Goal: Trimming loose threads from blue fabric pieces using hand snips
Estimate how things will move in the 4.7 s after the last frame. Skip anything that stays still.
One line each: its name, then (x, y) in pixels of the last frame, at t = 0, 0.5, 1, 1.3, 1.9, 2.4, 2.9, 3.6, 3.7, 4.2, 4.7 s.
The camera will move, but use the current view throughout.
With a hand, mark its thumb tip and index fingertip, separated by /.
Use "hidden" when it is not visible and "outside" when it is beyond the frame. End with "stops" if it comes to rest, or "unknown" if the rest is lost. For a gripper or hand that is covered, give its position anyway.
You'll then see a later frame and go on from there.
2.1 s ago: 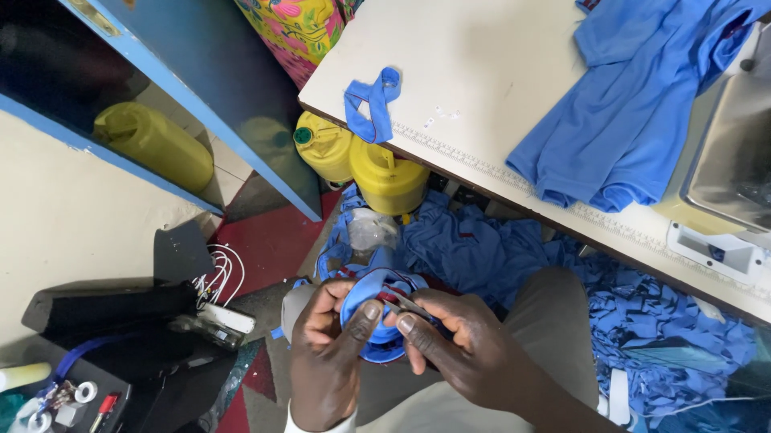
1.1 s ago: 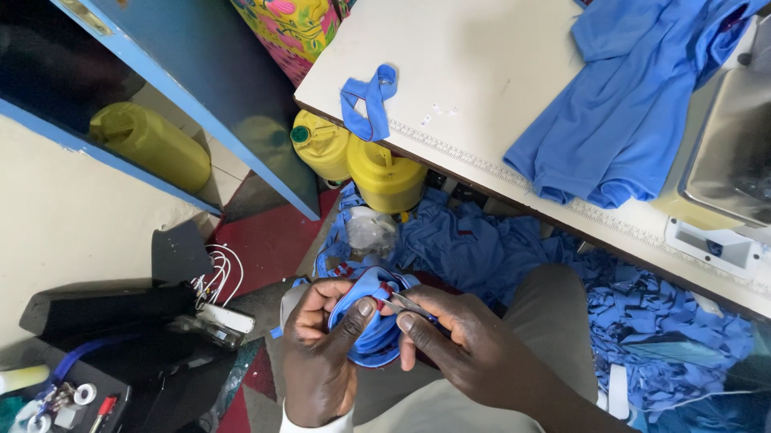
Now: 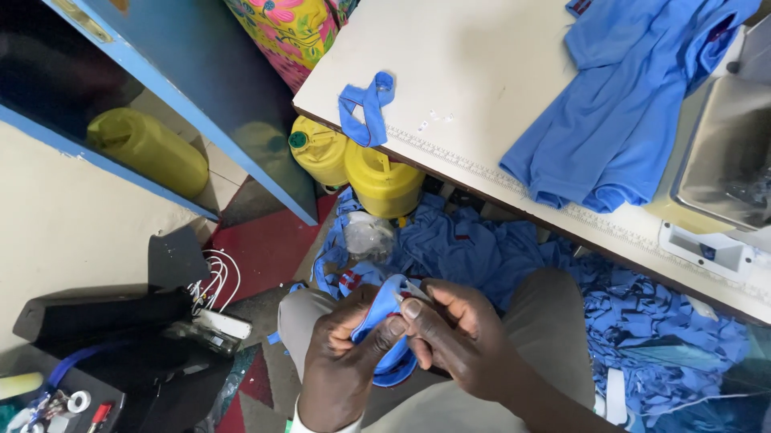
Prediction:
blue garment with red-trimmed collar: (385, 325) (372, 321) (374, 324) (375, 326) (377, 327) (384, 326) (399, 336) (376, 326) (376, 326) (385, 330) (392, 324)
metal thread snips: (424, 300) (422, 303) (421, 309) (422, 310) (423, 315) (419, 318) (438, 294) (422, 313) (422, 313) (420, 312) (439, 273)
left hand: (404, 314)/(416, 332) (381, 308)/(389, 301) (382, 312)/(394, 305) (383, 314)/(393, 306) (383, 317)/(394, 306) (382, 314)/(393, 305) (401, 324)/(410, 316) (385, 315)/(396, 309) (384, 315)/(397, 310) (398, 320)/(408, 325) (379, 320)/(383, 305)
right hand: (408, 306)/(413, 335) (406, 314)/(388, 321) (403, 316)/(405, 355) (402, 316)/(414, 363) (405, 322)/(416, 367) (400, 325)/(421, 362) (424, 304)/(429, 341) (406, 320)/(409, 355) (407, 319)/(412, 358) (405, 319)/(424, 360) (417, 291)/(407, 274)

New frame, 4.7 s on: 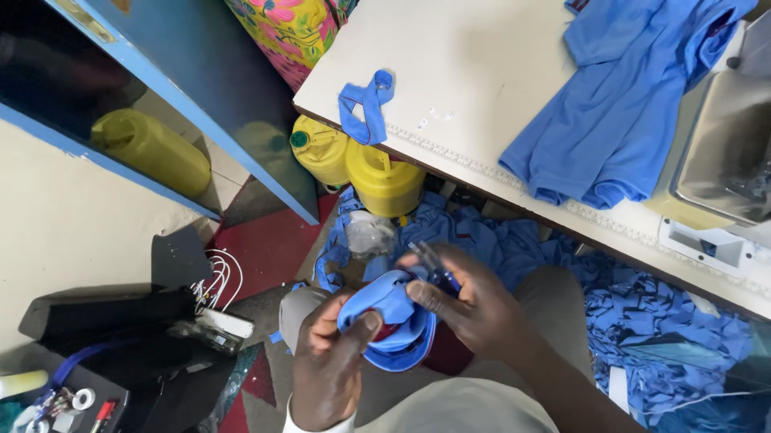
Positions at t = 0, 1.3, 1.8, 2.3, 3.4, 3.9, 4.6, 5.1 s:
blue garment with red-trimmed collar: (389, 319) (375, 324) (376, 327) (385, 333) (383, 312) (383, 315) (386, 322) (392, 311)
metal thread snips: (435, 267) (417, 315) (419, 316) (414, 313) (419, 313) (419, 317) (417, 316) (415, 312)
left hand: (376, 315)/(381, 300) (372, 306)/(383, 307) (374, 306)/(386, 313) (384, 311)/(392, 313) (373, 310)/(369, 311) (372, 314)/(359, 328) (375, 315)/(365, 323) (385, 317)/(392, 314)
right hand: (413, 285)/(404, 268) (410, 325)/(402, 347) (409, 324)/(399, 343) (405, 320)/(418, 360) (407, 320)/(392, 339) (409, 324)/(393, 345) (404, 324)/(410, 350) (403, 320)/(408, 361)

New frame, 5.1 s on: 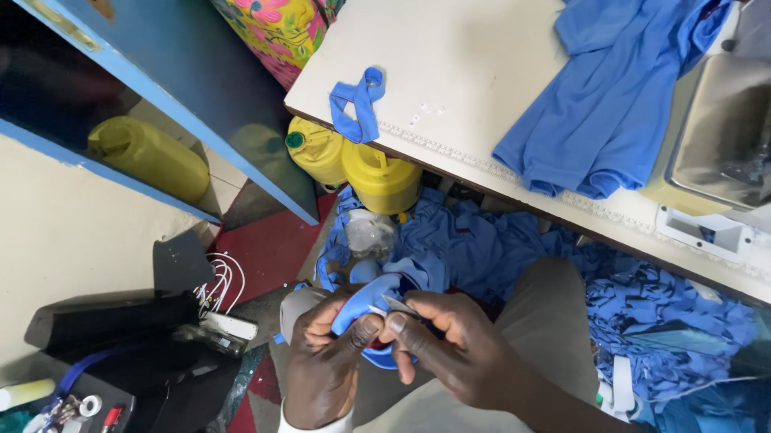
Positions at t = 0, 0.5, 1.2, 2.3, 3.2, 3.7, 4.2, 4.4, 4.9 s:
blue garment with red-trimmed collar: (383, 310) (398, 309) (368, 296) (375, 305) (362, 308) (373, 314) (369, 332) (378, 334) (348, 300)
metal thread snips: (405, 310) (534, 224) (402, 308) (412, 289) (394, 302) (405, 291) (406, 268) (407, 264) (370, 286)
left hand: (376, 317)/(384, 313) (373, 317)/(371, 310) (353, 312)/(354, 315) (363, 301)/(358, 305) (346, 306)/(326, 331) (367, 317)/(344, 344) (345, 306)/(330, 316) (371, 316)/(376, 293) (324, 287)/(341, 264)
right hand: (393, 319)/(399, 360) (522, 228)/(495, 256) (391, 318)/(371, 321) (403, 304)/(401, 329) (379, 310)/(384, 349) (385, 298)/(404, 324) (393, 286)/(390, 289) (394, 276)/(399, 289) (372, 303)/(352, 308)

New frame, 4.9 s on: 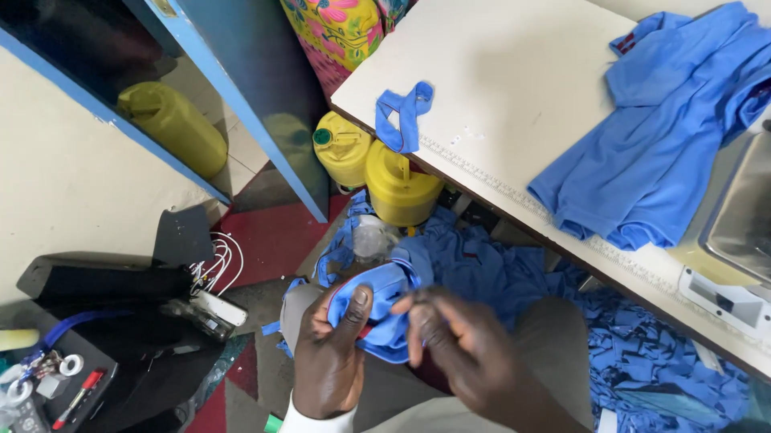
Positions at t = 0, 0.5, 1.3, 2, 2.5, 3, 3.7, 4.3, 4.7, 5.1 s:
blue garment with red-trimmed collar: (383, 306) (375, 303) (400, 311) (383, 300) (386, 305) (387, 308) (382, 310) (381, 307) (389, 319) (400, 326)
metal thread snips: (418, 296) (407, 310) (488, 270) (425, 314) (425, 317) (426, 317) (423, 317) (422, 316) (427, 318) (476, 276)
left hand: (364, 289)/(379, 268) (365, 296)/(376, 278) (383, 296)/(392, 296) (369, 306)/(380, 307) (371, 311)/(380, 322) (368, 308)/(378, 310) (367, 312)/(372, 326) (365, 311)/(374, 321) (376, 309)/(383, 319) (370, 305)/(377, 296)
right hand: (422, 314)/(393, 315) (396, 322)/(371, 322) (464, 283)/(459, 313) (413, 325)/(388, 323) (411, 331)/(389, 334) (414, 330)/(390, 329) (410, 334)/(386, 337) (407, 328)/(383, 331) (412, 322)/(402, 346) (440, 291)/(434, 273)

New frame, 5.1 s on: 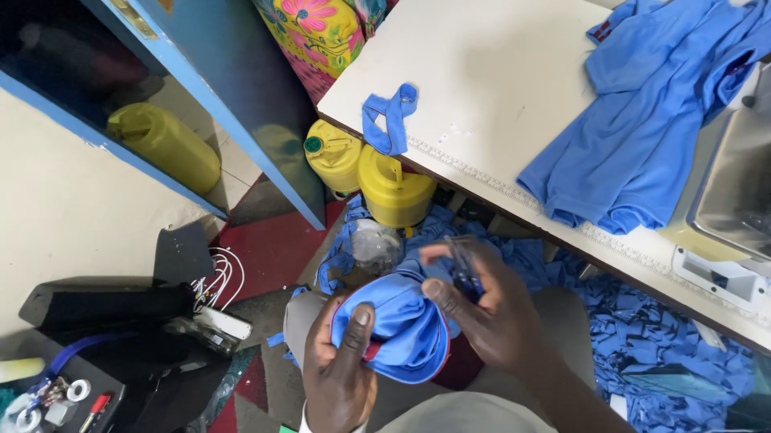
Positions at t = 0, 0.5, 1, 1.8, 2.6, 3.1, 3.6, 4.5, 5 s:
blue garment with red-trimmed collar: (395, 325) (402, 341) (366, 316) (298, 303) (312, 294) (346, 298) (366, 276) (359, 299) (357, 299)
metal thread snips: (464, 269) (446, 264) (401, 279) (330, 301) (338, 291) hidden hidden (393, 301) (387, 298)
left hand: (363, 306)/(371, 297) (402, 322)/(393, 319) (353, 296)/(339, 308) (297, 296)/(279, 308) (304, 286)/(289, 301) (334, 298)/(318, 305) (336, 306)/(334, 287) (344, 292)/(355, 284) (342, 291)/(357, 284)
right hand: (429, 287)/(423, 270) (425, 269)/(423, 287) (401, 294)/(380, 292) (316, 314)/(298, 311) (323, 301)/(307, 313) unknown

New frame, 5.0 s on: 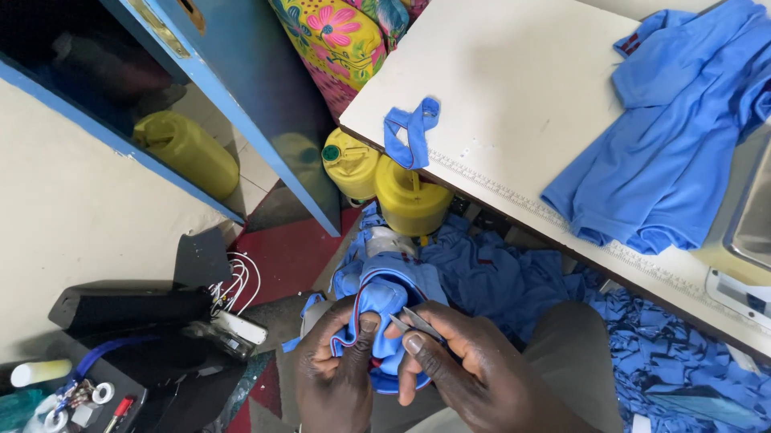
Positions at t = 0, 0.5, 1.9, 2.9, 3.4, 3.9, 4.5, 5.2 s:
blue garment with red-trimmed collar: (383, 322) (380, 322) (381, 342) (386, 350) (379, 350) (369, 352) (367, 357) (367, 363)
metal thread snips: (418, 326) (413, 326) (421, 340) (417, 346) (418, 334) (406, 361) (401, 361) (409, 348)
left hand: (369, 315)/(383, 306) (367, 313)/(386, 318) (376, 330)/(377, 321) (377, 335)/(386, 326) (371, 342)/(359, 322) (363, 347)/(349, 344) (361, 349)/(353, 345) (358, 349)/(342, 351)
right hand: (411, 337)/(384, 340) (403, 336)/(380, 340) (414, 358)/(386, 351) (408, 358)/(398, 390) (410, 354)/(388, 350) (397, 379)/(370, 389) (393, 378)/(372, 398) (402, 369)/(378, 359)

